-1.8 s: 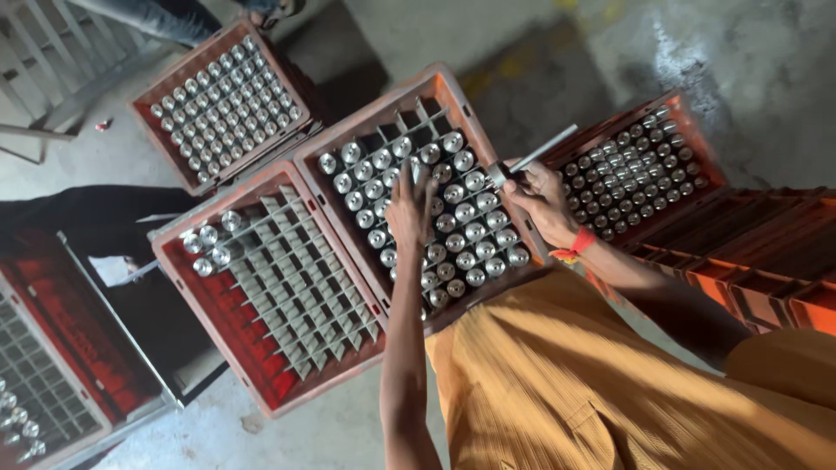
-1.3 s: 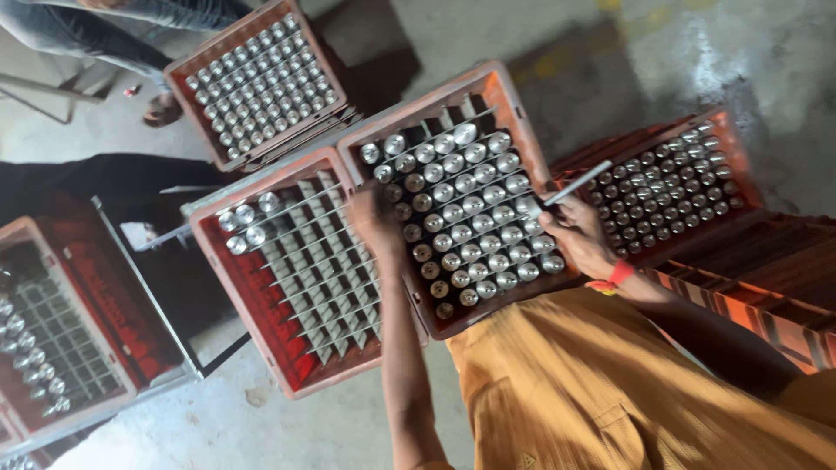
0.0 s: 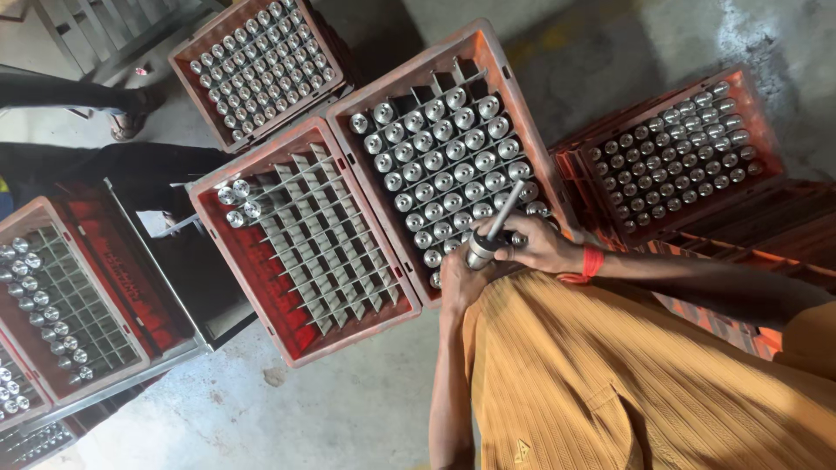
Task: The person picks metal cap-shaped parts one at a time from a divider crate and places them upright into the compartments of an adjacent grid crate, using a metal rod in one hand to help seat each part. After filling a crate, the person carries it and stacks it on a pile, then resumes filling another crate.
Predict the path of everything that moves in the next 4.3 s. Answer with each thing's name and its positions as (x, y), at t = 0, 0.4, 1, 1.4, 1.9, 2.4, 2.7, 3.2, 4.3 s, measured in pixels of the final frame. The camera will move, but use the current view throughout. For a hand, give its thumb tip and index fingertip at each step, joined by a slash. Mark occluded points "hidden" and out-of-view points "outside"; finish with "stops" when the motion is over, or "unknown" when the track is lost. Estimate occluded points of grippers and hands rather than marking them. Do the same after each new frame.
metal rod tool with cylindrical head: (495, 227) (546, 141) (564, 166) (547, 174) (489, 202) (501, 218) (559, 134) (561, 167) (488, 185)
shiny metal cap part: (474, 258) (456, 177) (480, 84) stops
shiny metal cap part: (252, 209) (252, 209) (252, 209) (259, 211) (430, 244) (484, 255) (400, 121) (405, 101) (405, 101)
shiny metal cap part: (235, 218) (235, 218) (235, 218) (235, 218) (235, 218) (235, 218) (235, 218) (235, 218) (463, 232)
left hand: (498, 264)/(485, 244) (476, 187)/(450, 161) (334, 192)/(315, 185) (281, 206)/(253, 208) (454, 238)/(444, 233) (500, 260)/(489, 239) (412, 144)/(384, 116) (329, 226)/(314, 190) (478, 233)/(460, 223)
right hand: (496, 258)/(481, 233) (525, 172)/(523, 152) (541, 192)/(540, 173) (530, 201)/(529, 181) (483, 237)/(474, 213) (502, 243)/(489, 221) (533, 165)/(531, 149) (540, 196)/(539, 180) (486, 215)/(475, 195)

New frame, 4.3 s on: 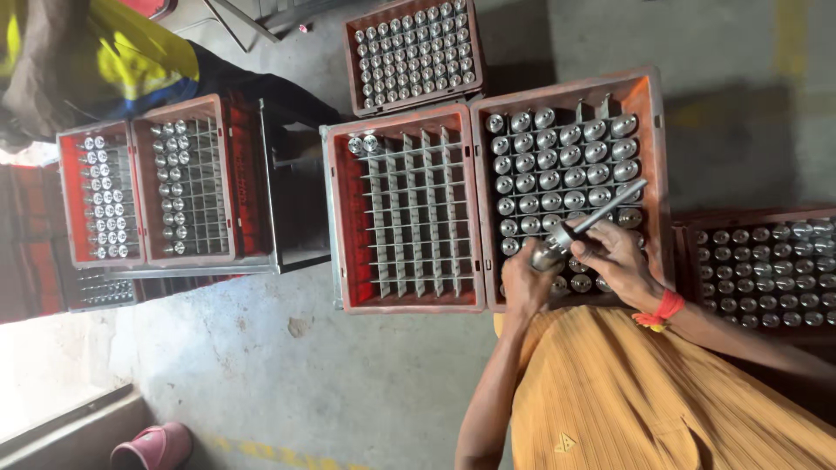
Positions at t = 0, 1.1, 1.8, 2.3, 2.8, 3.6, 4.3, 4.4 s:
metal rod tool with cylindrical head: (588, 222) (671, 206) (643, 199) (640, 198) (636, 198) (637, 198) (660, 217) (660, 212)
shiny metal cap part: (543, 257) (562, 115) stops
left hand: (557, 264)/(542, 249) (554, 138)/(568, 109) (543, 211)/(530, 184) (543, 210)/(529, 183) (542, 209)/(529, 183) (523, 204)/(505, 183) (386, 146)/(365, 137) (374, 144)/(361, 129)
right hand: (575, 248)/(570, 227) (633, 218)/(635, 223) (616, 215)/(612, 207) (613, 213)/(609, 207) (612, 213)/(609, 210) (613, 211)/(612, 210) (630, 236)/(630, 228) (631, 233)/(629, 228)

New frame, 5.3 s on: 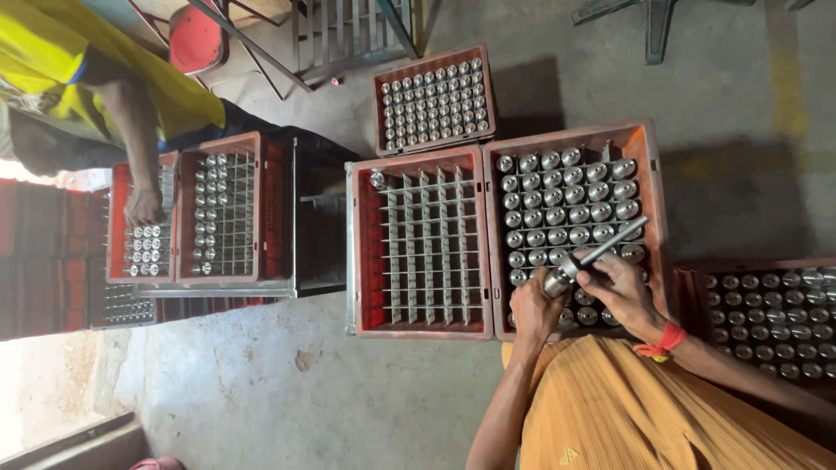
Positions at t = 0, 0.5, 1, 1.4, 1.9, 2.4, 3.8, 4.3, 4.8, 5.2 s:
metal rod tool with cylindrical head: (596, 252) (639, 244) (671, 255) (690, 262) (680, 256) (592, 261) (589, 288) (692, 238) (686, 271) (666, 268)
shiny metal cap part: (555, 282) (558, 270) (583, 152) (596, 152) stops
shiny metal cap part: (378, 179) (378, 179) (378, 179) (378, 179) (374, 191) (525, 290) (553, 313) (561, 218) (621, 146) (621, 146)
red crate of domed metal caps: (576, 231) (576, 231) (576, 231) (576, 231) (576, 231) (576, 231) (576, 231) (576, 231) (576, 231) (560, 227)
left hand: (566, 291)/(550, 276) (578, 281)/(555, 261) (582, 192)/(587, 174) (399, 210)/(373, 189) (385, 194)/(365, 189) (545, 289)/(525, 281) (567, 334)/(560, 319) (577, 227)/(553, 204) (599, 204)/(608, 177) (500, 294)/(499, 287)
right hand: (578, 278)/(574, 258) (618, 261)/(617, 254) (642, 269)/(643, 256) (661, 279)/(662, 265) (653, 272)/(648, 262) (574, 290)/(569, 268) (582, 314)/(574, 288) (655, 258)/(662, 239) (654, 283)/(650, 274) (644, 281)/(630, 271)

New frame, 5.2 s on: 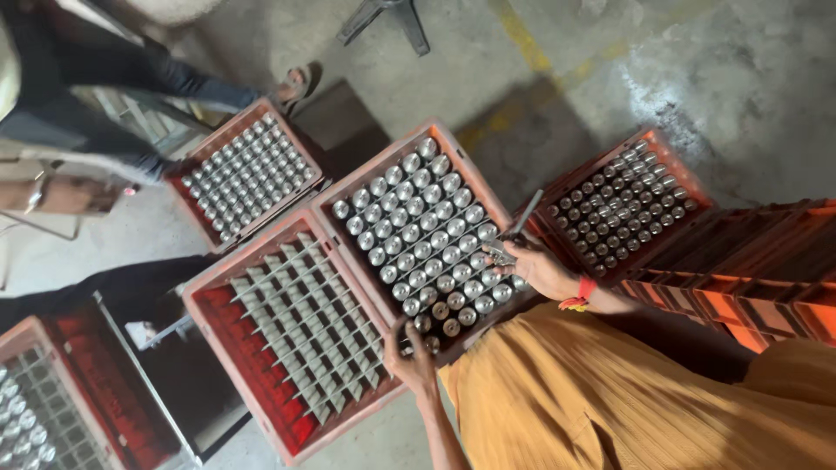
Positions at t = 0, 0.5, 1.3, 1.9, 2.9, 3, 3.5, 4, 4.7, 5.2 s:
metal rod tool with cylindrical head: (519, 225) (545, 300) (538, 317) (540, 316) (532, 310) (568, 301) (648, 236) (717, 162) (719, 156) (739, 121)
red crate of domed metal caps: (421, 242) (431, 236) (432, 235) (429, 231) (434, 241) (454, 246) (526, 284) (628, 215) (635, 205) (643, 199)
left hand: (408, 324)/(404, 318) (469, 347)/(456, 327) (458, 338)/(453, 321) (457, 334)/(447, 321) (496, 353)/(494, 335) (528, 355)/(522, 335) (454, 325)/(446, 325) (586, 264)/(563, 259) (595, 238)/(577, 243) (603, 263)/(562, 259)
right hand: (509, 245)/(496, 241) (536, 290)/(519, 311) (514, 312)/(508, 328) (518, 304)/(504, 322) (496, 316)/(498, 317) (534, 307)/(523, 313) (616, 253)/(617, 248) (679, 183)/(687, 173) (690, 173)/(703, 165) (700, 109)/(721, 112)

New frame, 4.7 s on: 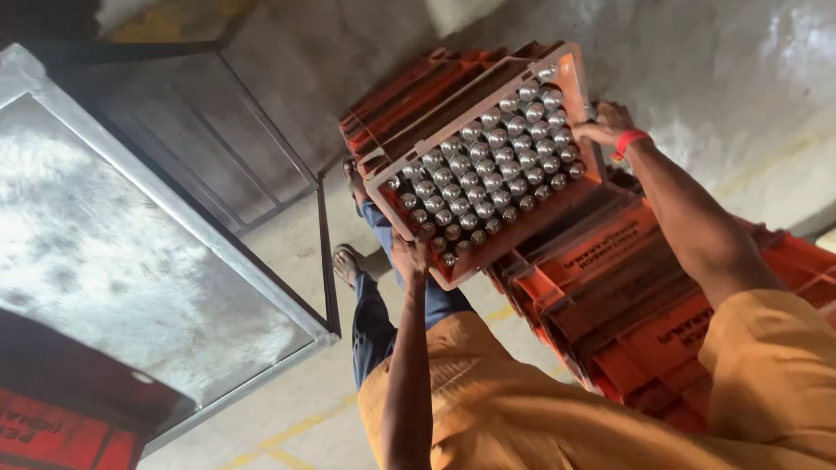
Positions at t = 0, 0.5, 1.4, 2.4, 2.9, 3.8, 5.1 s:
metal rod tool with cylindrical head: (592, 114) (629, 90) (280, 356) (281, 252) (281, 264) (336, 272) outside
red crate with grid dividers: outside outside outside (95, 299) (100, 305) (121, 294) hidden
small dark metal piece: hidden hidden hidden hidden hidden (203, 445) outside
left hand: (427, 213)/(409, 209) (429, 256)/(383, 240) outside (148, 401)/(117, 386) (55, 449)/(103, 375) (160, 439)/(183, 415) outside
right hand: (554, 132)/(572, 116) (592, 59)/(615, 62) (236, 373)/(248, 368) (265, 279)/(300, 262) (257, 283)/(291, 265) (275, 263)/(296, 247) outside

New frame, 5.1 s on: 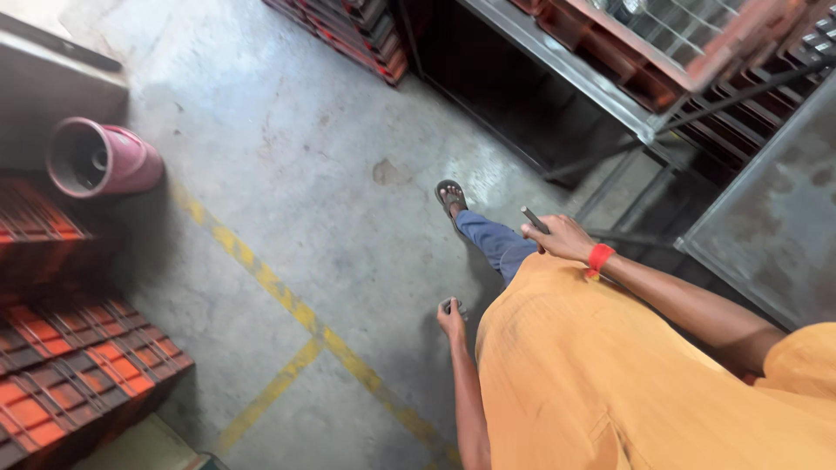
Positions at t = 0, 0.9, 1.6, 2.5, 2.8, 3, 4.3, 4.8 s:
metal rod tool with cylindrical head: (537, 222) (381, 13) outside (369, 28) (369, 30) (377, 29) (316, 165) (292, 290)
dark red crate of metal parts: hidden outside outside outside outside outside (282, 69) (310, 193)
small dark metal piece: (449, 308) (303, 169) (220, 119) (208, 87) (248, 15) outside hidden hidden
left hand: (450, 281)/(451, 281) (307, 145)/(311, 150) (233, 105)/(239, 115) (226, 76)/(231, 86) (262, 9)/(264, 12) outside outside/(276, 1) (340, 106)/(347, 110)
right hand: (518, 224)/(524, 237) outside/(354, 26) outside/(405, 11) (340, 13)/(360, 24) (346, 5)/(370, 23) (350, 9)/(360, 31) (292, 149)/(304, 164) (287, 266)/(299, 282)

